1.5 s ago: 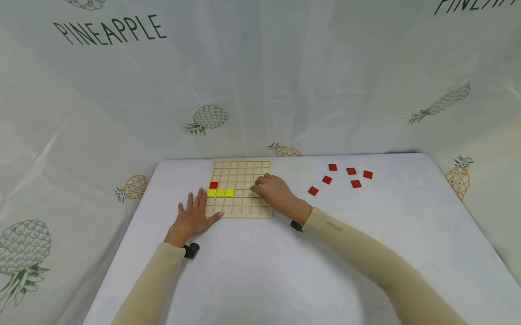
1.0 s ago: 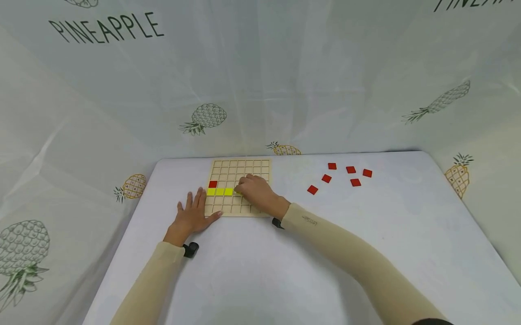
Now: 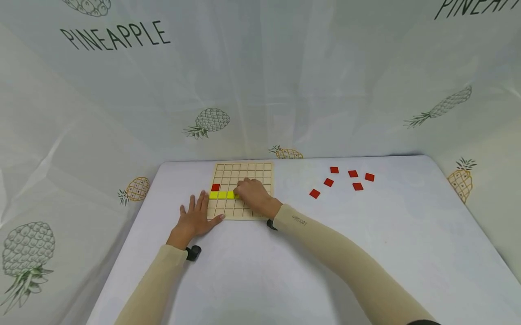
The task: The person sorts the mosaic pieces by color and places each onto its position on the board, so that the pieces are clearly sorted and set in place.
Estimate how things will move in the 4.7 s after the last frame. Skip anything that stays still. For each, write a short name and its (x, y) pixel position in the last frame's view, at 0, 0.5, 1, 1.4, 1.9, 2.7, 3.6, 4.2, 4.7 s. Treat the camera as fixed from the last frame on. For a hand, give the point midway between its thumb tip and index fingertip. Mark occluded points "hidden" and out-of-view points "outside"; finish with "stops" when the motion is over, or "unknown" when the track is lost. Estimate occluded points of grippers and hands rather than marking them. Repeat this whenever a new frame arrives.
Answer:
red square tile: (314, 193) (314, 193) (314, 193) (314, 194) (314, 195) (312, 195) (285, 187) (269, 188) (249, 189)
right hand: (238, 197) (245, 201) (275, 195) (300, 194) (315, 197) (314, 200) (286, 190) (270, 190) (250, 192)

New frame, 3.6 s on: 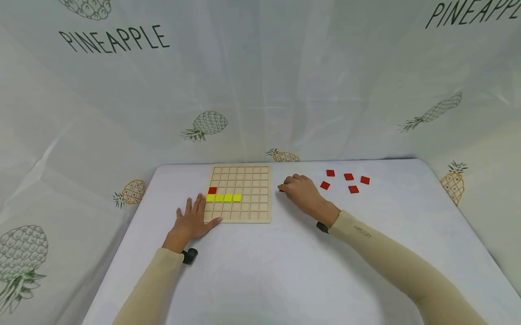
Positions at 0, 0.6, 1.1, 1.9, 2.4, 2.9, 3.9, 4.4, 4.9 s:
red square tile: (282, 190) (266, 190) (247, 192) (226, 191) (220, 191) stops
right hand: (283, 192) (267, 192) (247, 195) (225, 192) (220, 192) (216, 192) (223, 195) (224, 196) (260, 203)

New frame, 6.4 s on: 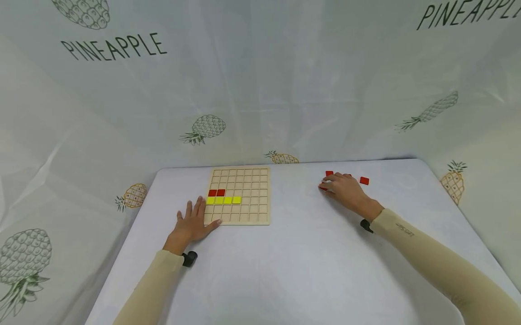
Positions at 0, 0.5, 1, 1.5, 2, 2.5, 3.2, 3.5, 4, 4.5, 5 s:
red square tile: (323, 187) (322, 187) (321, 190) (306, 190) (278, 191) (255, 191) (231, 189) stops
right hand: (327, 190) (325, 190) (325, 193) (310, 193) (280, 193) (257, 194) (230, 191) (225, 193) (224, 194) (227, 196) (250, 194)

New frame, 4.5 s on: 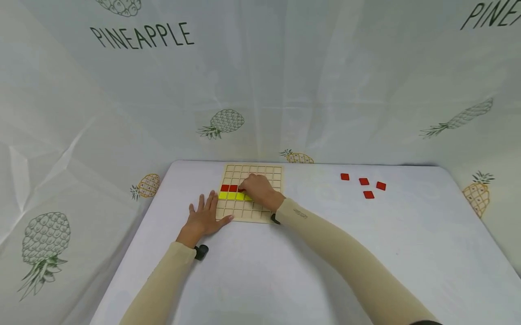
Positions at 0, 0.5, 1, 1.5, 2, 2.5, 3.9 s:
red square tile: (369, 194) (369, 194) (369, 194) (369, 194) hidden hidden (345, 195)
right hand: (241, 192) (264, 192) (301, 193) (336, 200) (364, 200) (371, 201) (348, 198)

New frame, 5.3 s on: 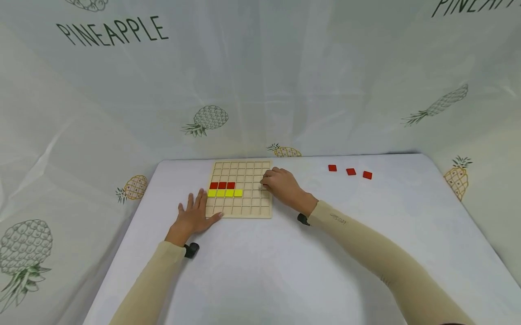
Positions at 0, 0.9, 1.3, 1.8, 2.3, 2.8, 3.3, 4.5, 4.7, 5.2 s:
red square tile: (265, 185) (239, 184) stops
right hand: (264, 186) (238, 185) (236, 184) (234, 186) (238, 189) (268, 182) (303, 179) (334, 171) (334, 172) (329, 174)

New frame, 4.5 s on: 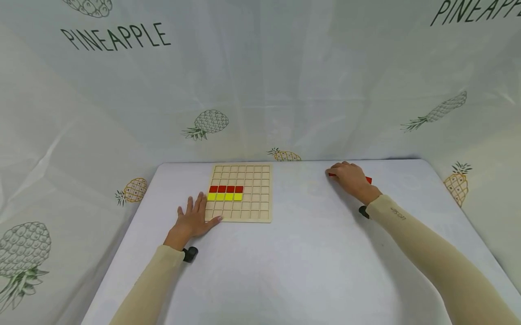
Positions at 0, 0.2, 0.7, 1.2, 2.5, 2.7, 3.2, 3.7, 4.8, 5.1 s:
red square tile: (331, 174) (331, 175) (325, 176) (295, 179) (253, 189) (250, 189) stops
right hand: (333, 175) (333, 176) (329, 178) (298, 181) (253, 192) (250, 192) (244, 191) (248, 193) (316, 181) (335, 180)

